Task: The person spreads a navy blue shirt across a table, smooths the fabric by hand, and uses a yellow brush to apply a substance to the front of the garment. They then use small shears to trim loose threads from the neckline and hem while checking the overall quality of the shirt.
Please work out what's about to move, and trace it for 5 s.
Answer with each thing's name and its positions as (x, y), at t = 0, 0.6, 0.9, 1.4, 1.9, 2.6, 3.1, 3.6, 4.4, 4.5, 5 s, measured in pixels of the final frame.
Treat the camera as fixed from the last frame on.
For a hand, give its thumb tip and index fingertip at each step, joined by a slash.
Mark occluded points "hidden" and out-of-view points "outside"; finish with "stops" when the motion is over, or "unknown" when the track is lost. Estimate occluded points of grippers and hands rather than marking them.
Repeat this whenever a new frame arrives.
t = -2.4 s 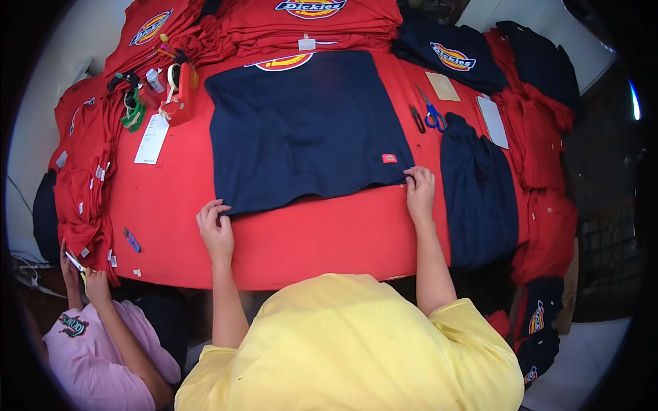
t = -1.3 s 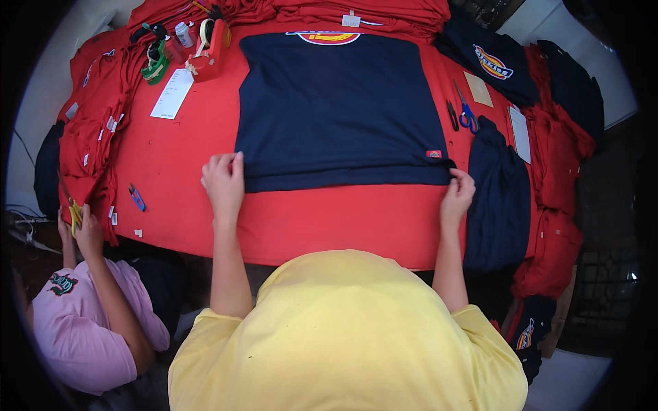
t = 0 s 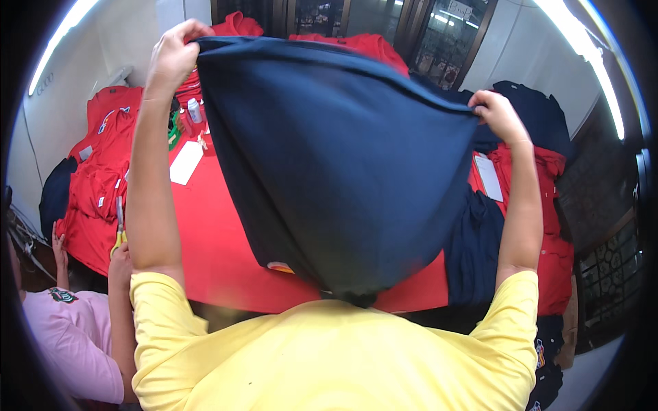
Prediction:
navy Dickies tank top: (334, 164) (320, 194) (312, 206) (311, 205) (311, 210) (311, 209) (314, 206) (320, 207) (314, 204) (313, 205) (311, 211)
black thread snips: (418, 177) (418, 177) (418, 177) (418, 177) (418, 177) (418, 177) (418, 177) (410, 168) (328, 165) (328, 166) (337, 164)
left hand: (193, 43)/(206, 34) (201, 263)/(203, 256) (252, 248)/(254, 232) (294, 229)/(295, 211) (304, 232)/(302, 212) (309, 186)/(305, 170) (306, 170)/(304, 159) (312, 171)/(309, 171) (318, 167)/(320, 169) (320, 167)/(321, 168) (317, 173)/(314, 164)
right hand: (475, 113)/(470, 105) (435, 251)/(432, 245) (398, 214)/(390, 209) (336, 228)/(331, 212) (327, 225)/(324, 209) (324, 184)/(318, 172) (392, 162)/(392, 155) (413, 169)/(412, 168) (328, 171)/(333, 166) (328, 171)/(333, 167) (327, 162)/(331, 166)

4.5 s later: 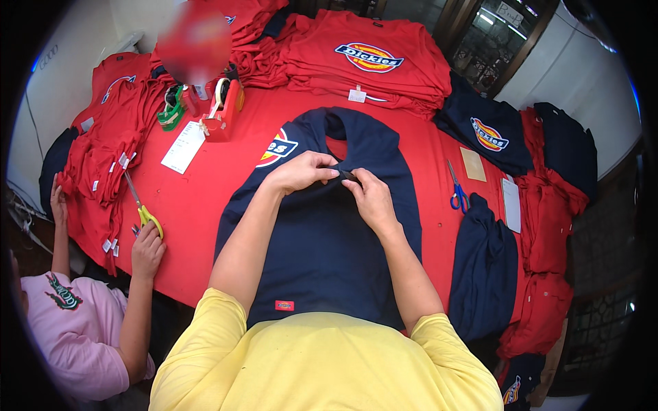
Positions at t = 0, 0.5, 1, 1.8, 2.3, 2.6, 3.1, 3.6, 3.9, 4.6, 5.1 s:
navy Dickies tank top: (324, 221) (321, 223) (300, 229) (351, 119) (328, 233) (315, 218) (324, 235) (322, 217) (324, 217) (328, 214) (341, 205)
black thread snips: (347, 177) (358, 171) hidden hidden (441, 191) stops
left hand: (338, 176)/(339, 175) (334, 180)/(332, 166) (249, 298)/(232, 289) outside (308, 281)/(309, 267) (286, 232)/(284, 211) (296, 289)/(292, 266) (311, 160)/(312, 142) (313, 186)/(316, 167) (304, 259)/(315, 244) (339, 288)/(336, 241)
right hand: (346, 181)/(353, 176) (347, 166)/(350, 170) (366, 134)/(356, 120) (415, 17)/(405, 10) (422, 196)/(416, 185) (331, 241)/(332, 220) (355, 287)/(350, 270) (343, 164)/(340, 150) (342, 187)/(342, 168) (352, 262)/(353, 243) (383, 246)/(388, 226)

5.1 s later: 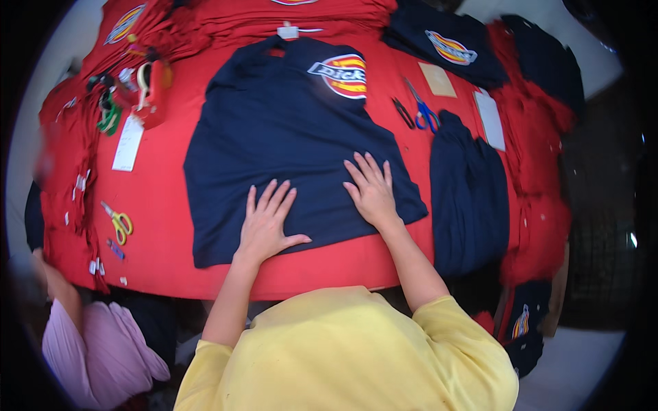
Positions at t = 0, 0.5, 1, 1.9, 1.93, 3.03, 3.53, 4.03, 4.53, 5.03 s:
navy Dickies tank top: (298, 149) (285, 153) stops
red Fuji fluid bottle: hidden (164, 67) (164, 67) (349, 209) (351, 226) (347, 240) (342, 239) (188, 87) (170, 86) (170, 86)
yellow toothbrush: (136, 44) (136, 44) (136, 44) (136, 44) (136, 44) (136, 44) (136, 44) (136, 44) (136, 44) (151, 17)
left hand: (307, 240)/(292, 191) (317, 239)/(300, 201) (326, 239)/(309, 203) (312, 241)/(298, 205) (311, 242)/(296, 206) (311, 249)/(293, 207) (311, 250)/(294, 208) (314, 247)/(297, 207) (320, 249)/(305, 210) (317, 251)/(303, 211)
right hand: (347, 185)/(350, 162) (234, 135)/(231, 133) (135, 91)/(141, 74) (347, 204)/(341, 156) (349, 215)/(343, 174) (334, 225)/(333, 216) (327, 223)/(323, 211) (186, 87)/(194, 77) (157, 58)/(172, 42) outside/(169, 0)

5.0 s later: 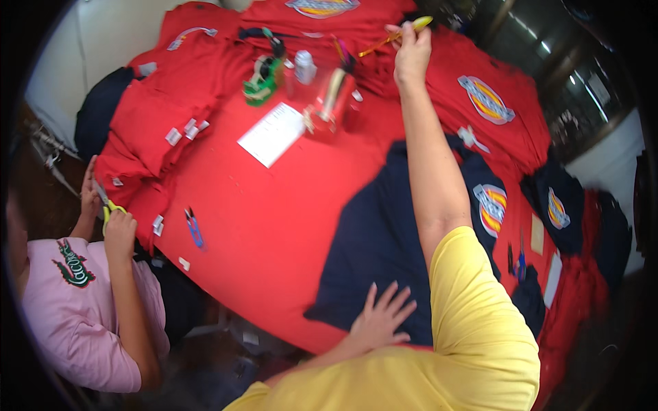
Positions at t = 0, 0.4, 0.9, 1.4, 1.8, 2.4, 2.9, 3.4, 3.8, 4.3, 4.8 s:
yellow toothbrush: (397, 36) (448, 303) (444, 293) (448, 284) (429, 312) (441, 293) (456, 286) (435, 291) (423, 312) (424, 313) (435, 299)
left hand: (406, 341)/(414, 306) (400, 335)/(411, 302) (399, 339)/(415, 292) unknown
right hand: (412, 29)/(411, 31) (447, 301)/(439, 296) (427, 304)/(432, 299) (432, 294)/(436, 291) (423, 311)/(427, 307) (424, 300)/(431, 297) (446, 283)/(449, 279) (420, 300)/(427, 291) (413, 312)/(420, 304) (417, 307)/(425, 301) (422, 300)/(429, 294)

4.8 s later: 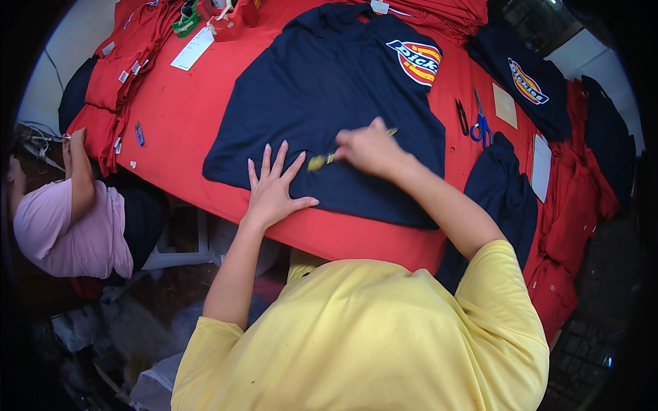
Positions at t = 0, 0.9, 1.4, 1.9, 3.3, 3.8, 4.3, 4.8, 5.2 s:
navy Dickies tank top: hidden hidden (330, 118) (333, 112) (245, 88) hidden (337, 144) (317, 66) (311, 103)
yellow toothbrush: (350, 151) (342, 172) (361, 145) (343, 160) (576, 248) hidden (474, 143) (548, 50) (473, 119)
right hand: (339, 157)/(349, 151) (336, 163)/(349, 158) (356, 144)/(366, 143) (338, 163)/(344, 159) (493, 241)/(492, 237) (609, 136)/(614, 129) (469, 157)/(466, 162) (530, 67)/(532, 70) (478, 150)/(475, 153)

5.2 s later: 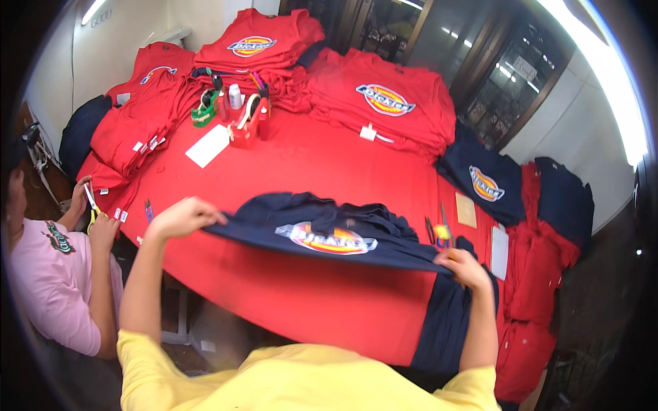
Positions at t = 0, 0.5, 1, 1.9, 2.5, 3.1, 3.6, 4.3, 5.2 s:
navy Dickies tank top: (324, 231) (341, 201) (269, 5) (263, 37) stops
yellow toothbrush: (443, 245) (519, 161) (350, 35) (307, 235) (238, 71) (252, 75) (271, 78) stops
navy tank top: (450, 313) (450, 313) (450, 313) (450, 313) (450, 313) (450, 313) (473, 308) (425, 319) (328, 363)
left hand: (214, 217)/(220, 216) (224, 80)/(226, 78) outside (306, 238)/(306, 237) (240, 69)/(239, 66) (265, 80)/(259, 80) (303, 137)/(304, 133) (312, 272)/(320, 259) (289, 337)/(286, 328)
right hand: (446, 260)/(444, 262) (514, 150)/(509, 142) (339, 28)/(336, 28) (314, 254)/(315, 241) (363, 330)/(373, 317) (360, 333)/(371, 322) (462, 318)/(465, 322) (422, 321)/(420, 317) (345, 286)/(350, 282)

